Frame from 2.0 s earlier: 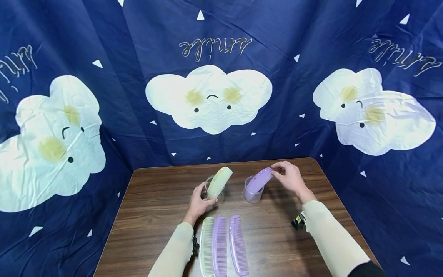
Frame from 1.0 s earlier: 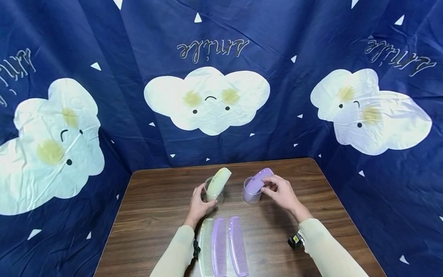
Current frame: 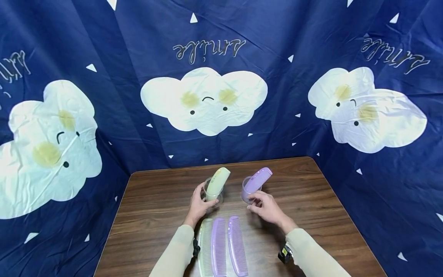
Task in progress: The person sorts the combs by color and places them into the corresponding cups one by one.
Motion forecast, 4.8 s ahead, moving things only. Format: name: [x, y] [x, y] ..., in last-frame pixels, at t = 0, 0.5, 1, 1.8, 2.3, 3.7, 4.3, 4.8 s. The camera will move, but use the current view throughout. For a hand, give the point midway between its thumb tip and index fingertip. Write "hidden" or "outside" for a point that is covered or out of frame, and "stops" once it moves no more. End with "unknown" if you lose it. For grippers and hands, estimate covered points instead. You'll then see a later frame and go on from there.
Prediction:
right hand: [242, 205] [235, 211] [233, 215] [225, 224] [225, 226] [230, 228] [235, 227] [236, 224]

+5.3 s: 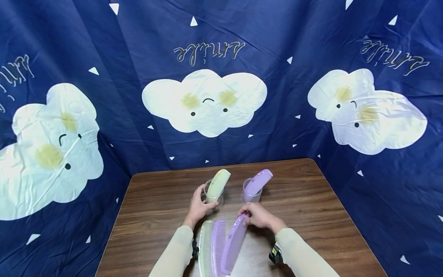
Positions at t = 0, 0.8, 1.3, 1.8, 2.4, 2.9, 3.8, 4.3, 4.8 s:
purple comb: [233, 244] [233, 239] [232, 234] [236, 224] [241, 212] [244, 201] [255, 181] [261, 176] [263, 177]
right hand: [236, 222] [235, 218] [236, 214] [241, 206] [247, 196] [252, 188] [266, 172] [273, 168] [273, 168]

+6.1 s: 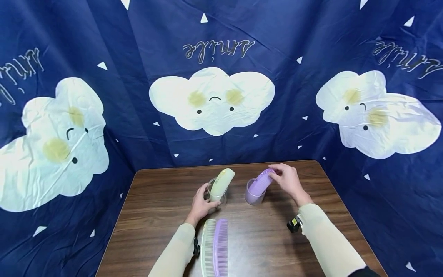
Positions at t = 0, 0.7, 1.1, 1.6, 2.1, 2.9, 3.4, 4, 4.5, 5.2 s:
right hand: [264, 171] [264, 171] [265, 171] [265, 171] [256, 176] [243, 191] [236, 199] [229, 209] [226, 216] [221, 224]

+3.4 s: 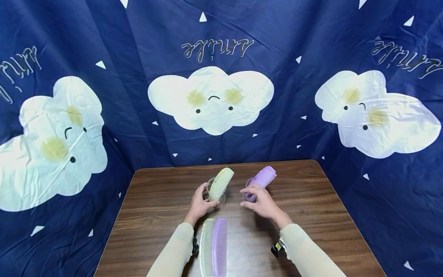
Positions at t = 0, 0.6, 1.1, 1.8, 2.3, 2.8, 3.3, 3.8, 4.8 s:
right hand: [235, 199] [228, 209] [225, 216] [220, 224] [216, 225] [214, 228] [215, 230] [218, 229] [220, 220]

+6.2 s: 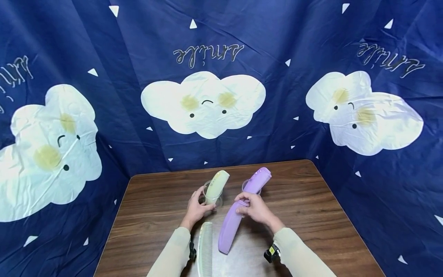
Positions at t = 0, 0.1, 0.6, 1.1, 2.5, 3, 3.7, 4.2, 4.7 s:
purple comb: [230, 225] [231, 223] [237, 213] [244, 202] [255, 184] [260, 179] [261, 178] [258, 182] [256, 183]
right hand: [231, 207] [232, 205] [240, 196] [249, 188] [265, 173] [269, 168] [269, 166] [265, 169] [262, 170]

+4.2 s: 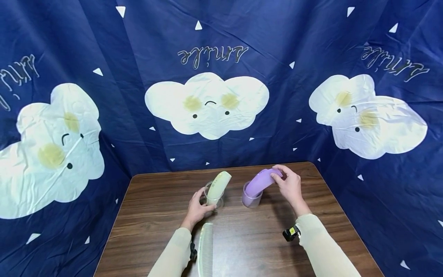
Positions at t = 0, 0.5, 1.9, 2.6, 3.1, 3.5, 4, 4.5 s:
right hand: [267, 171] [264, 171] [263, 174] [264, 174] [258, 180] [249, 185] [241, 191] [233, 199]

